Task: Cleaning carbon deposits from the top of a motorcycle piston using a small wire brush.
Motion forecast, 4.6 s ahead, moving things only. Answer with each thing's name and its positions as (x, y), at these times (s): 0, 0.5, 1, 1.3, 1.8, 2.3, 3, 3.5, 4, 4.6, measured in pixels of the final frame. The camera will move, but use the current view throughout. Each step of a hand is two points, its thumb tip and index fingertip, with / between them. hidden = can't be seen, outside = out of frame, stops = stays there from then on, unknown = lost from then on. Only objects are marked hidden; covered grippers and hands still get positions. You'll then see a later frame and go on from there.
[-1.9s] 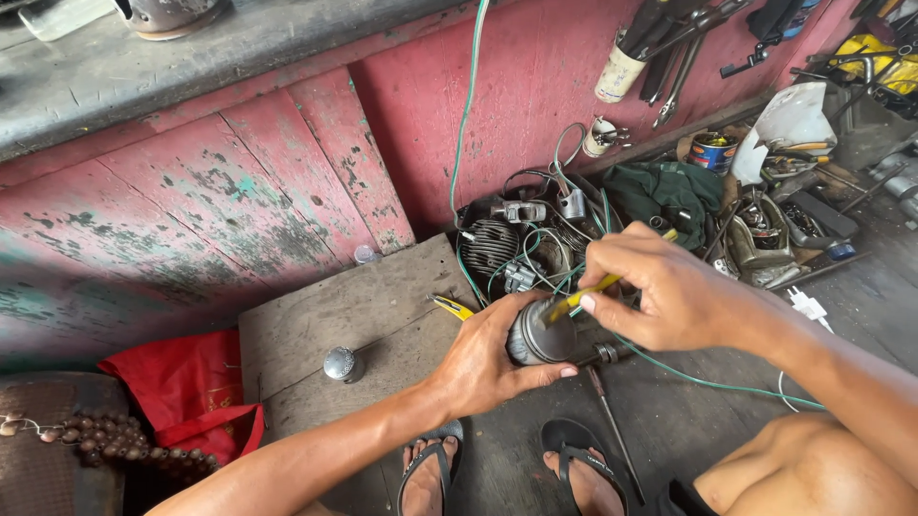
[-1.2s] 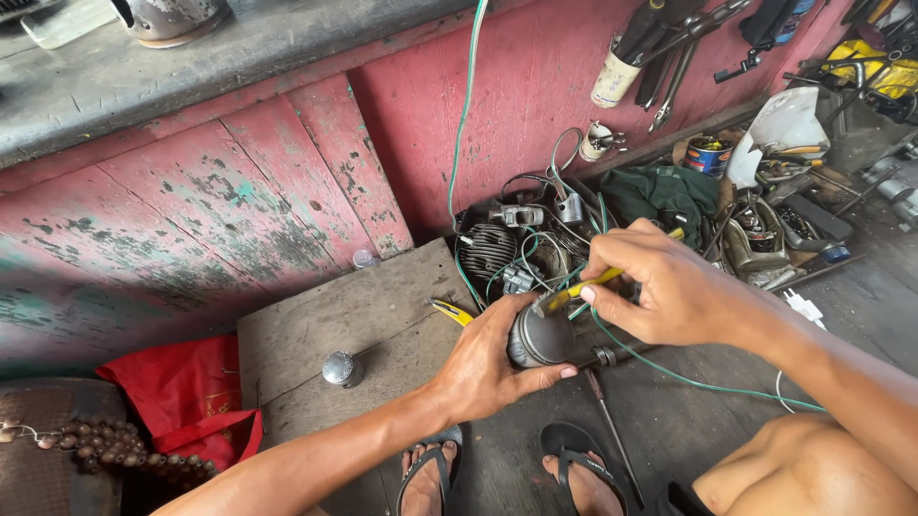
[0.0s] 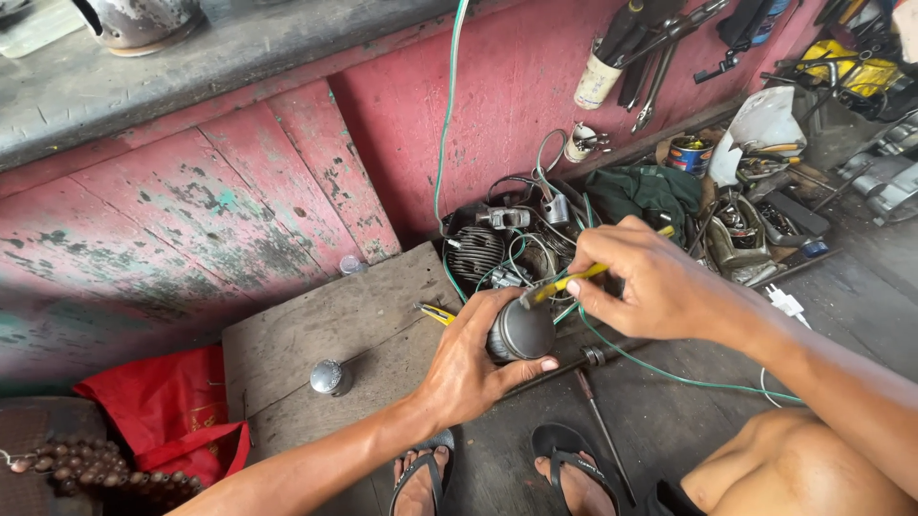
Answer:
small yellow-handled wire brush: (592, 269) (587, 287) (586, 289) (584, 290) (590, 274) (586, 284) (592, 278) (587, 279) (586, 296) (581, 299)
left hand: (553, 364)/(525, 288) (554, 364)/(528, 294) (554, 364)/(525, 294) (552, 363)/(523, 293) (553, 364)/(519, 294) (550, 360)/(517, 291) (554, 361)/(520, 281) (551, 358)/(508, 271) (556, 364)/(527, 286) (553, 362)/(522, 287)
right hand: (579, 285)/(583, 284) (567, 305)/(578, 300) (568, 308)/(579, 303) (566, 309)/(577, 305) (571, 291)/(582, 284) (566, 303)/(579, 297) (576, 293)/(578, 292) (570, 297)/(578, 295) (574, 310)/(578, 312) (570, 312)/(575, 313)

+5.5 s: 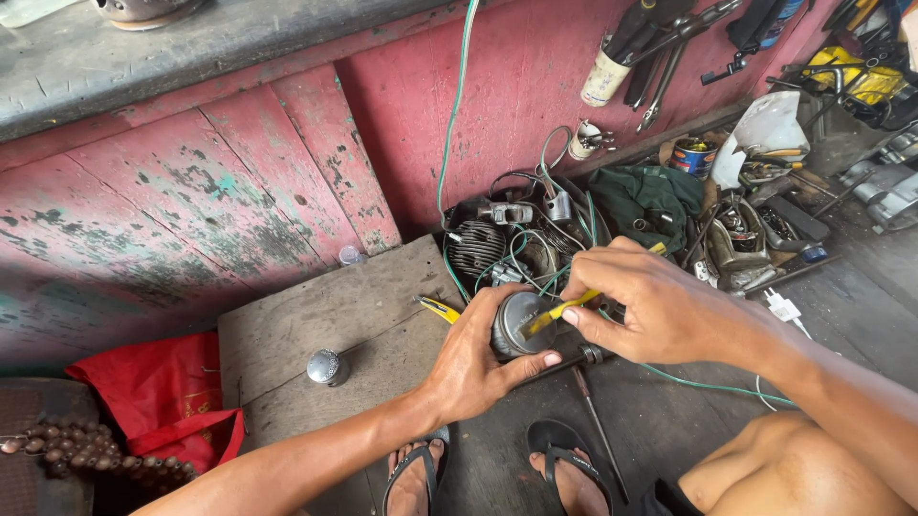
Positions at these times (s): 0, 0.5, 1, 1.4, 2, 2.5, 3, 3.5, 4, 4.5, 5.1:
large grey metal piston: (525, 325) (526, 326) (523, 327) (525, 329) (525, 328) (525, 329) (523, 330) (526, 329) (525, 326) (510, 330) (455, 342)
small yellow-handled wire brush: (590, 295) (598, 275) (594, 279) (597, 276) (596, 275) (589, 297) (593, 292) (594, 278) (599, 286) (596, 283) (552, 290)
left hand: (556, 358)/(527, 284) (556, 360)/(527, 286) (557, 359)/(528, 284) (556, 360)/(526, 286) (557, 362)/(526, 286) (558, 361)/(530, 287) (556, 365)/(531, 295) (559, 366)/(532, 294) (556, 360)/(530, 290) (539, 369)/(513, 292) (484, 380)/(458, 301)
right hand: (574, 309)/(581, 309) (580, 291)/(580, 289) (578, 297)/(582, 294) (579, 291)/(586, 289) (572, 293)/(584, 291) (571, 312)/(579, 315) (571, 313)/(579, 306) (571, 296)/(585, 289) (579, 308)/(583, 301) (575, 299)/(576, 292) (531, 311)/(538, 306)

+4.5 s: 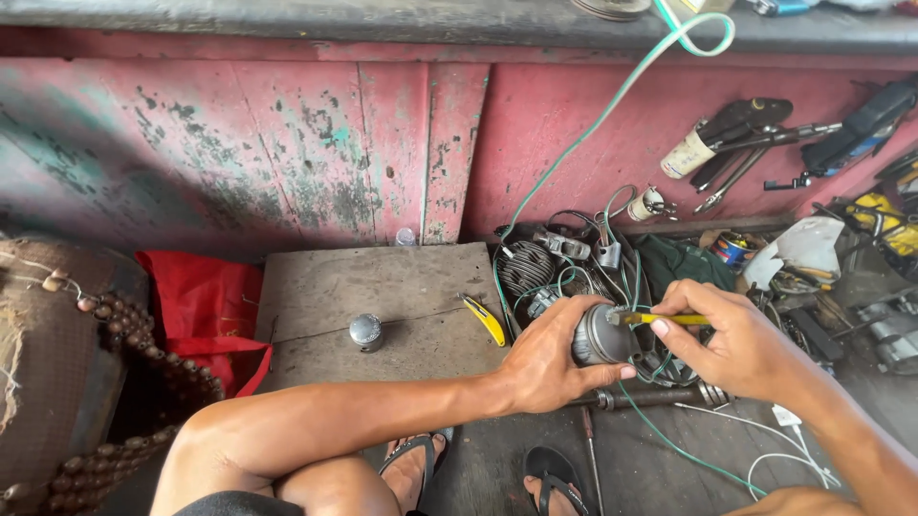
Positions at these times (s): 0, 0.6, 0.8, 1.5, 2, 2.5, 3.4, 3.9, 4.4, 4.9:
large grey metal piston: (601, 335) (552, 331) (543, 326) (569, 324) (609, 321) (603, 340) (518, 374) (500, 347) (490, 324) (496, 313)
small yellow-handled wire brush: (684, 318) (647, 312) (642, 316) (645, 311) (683, 299) (688, 303) (604, 312) (584, 306) (573, 287) (568, 279)
left hand: (629, 375)/(607, 304) (580, 370)/(560, 296) (571, 364)/(547, 294) (598, 361)/(577, 295) (636, 359)/(617, 291) (634, 385)/(600, 299) (562, 418)/(514, 321) (535, 391)/(510, 301) (520, 366)/(499, 284) (527, 351)/(507, 275)
right hand: (661, 328)/(660, 322) (621, 325)/(625, 323) (617, 329)/(616, 324) (625, 324)/(626, 322) (664, 308)/(669, 314) (664, 313)/(673, 315) (586, 332)/(591, 329) (560, 318)/(565, 319) (548, 298)/(551, 298) (545, 287)/(543, 290)

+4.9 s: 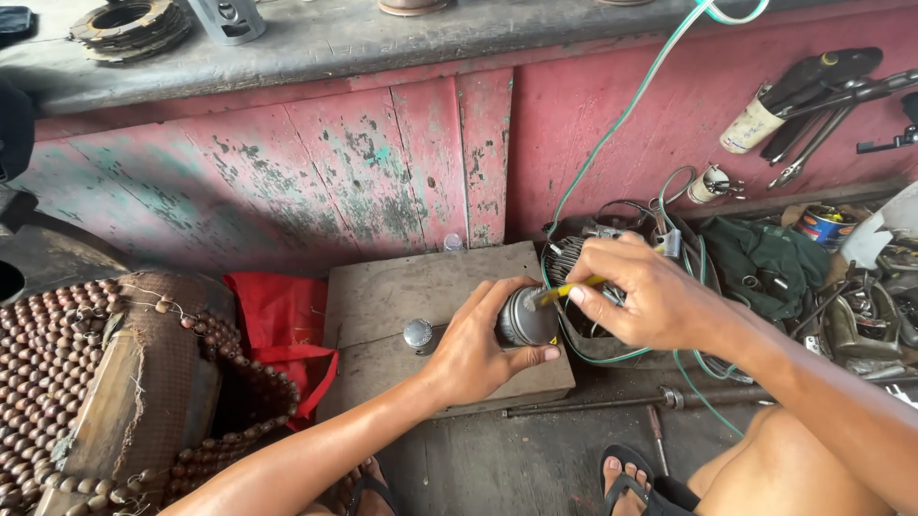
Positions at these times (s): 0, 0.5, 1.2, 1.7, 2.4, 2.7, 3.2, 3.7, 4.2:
right hand: (574, 289)/(573, 292) (584, 287)/(583, 290) (582, 291)/(585, 287) (584, 280)/(594, 281) (578, 292)/(586, 295) (577, 289)/(585, 292) (573, 297)/(580, 299) (572, 299)/(580, 301) (577, 288)/(585, 286)

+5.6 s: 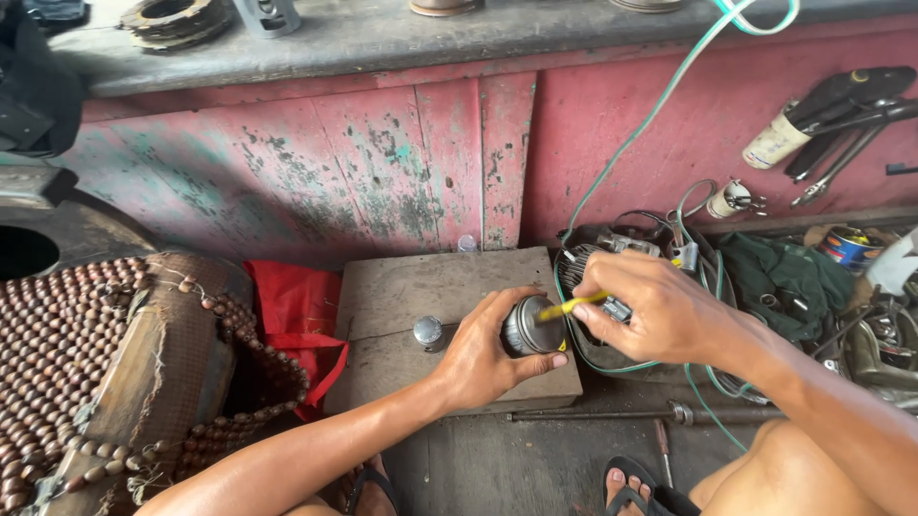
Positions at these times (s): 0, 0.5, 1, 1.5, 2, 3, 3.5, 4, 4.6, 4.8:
right hand: (579, 305)/(585, 304) (578, 297)/(584, 292) (574, 310)/(582, 307) (582, 295)/(589, 292) (575, 312)/(580, 307) (585, 299)/(592, 291) (574, 326)/(583, 318) (580, 307)/(586, 299) stops

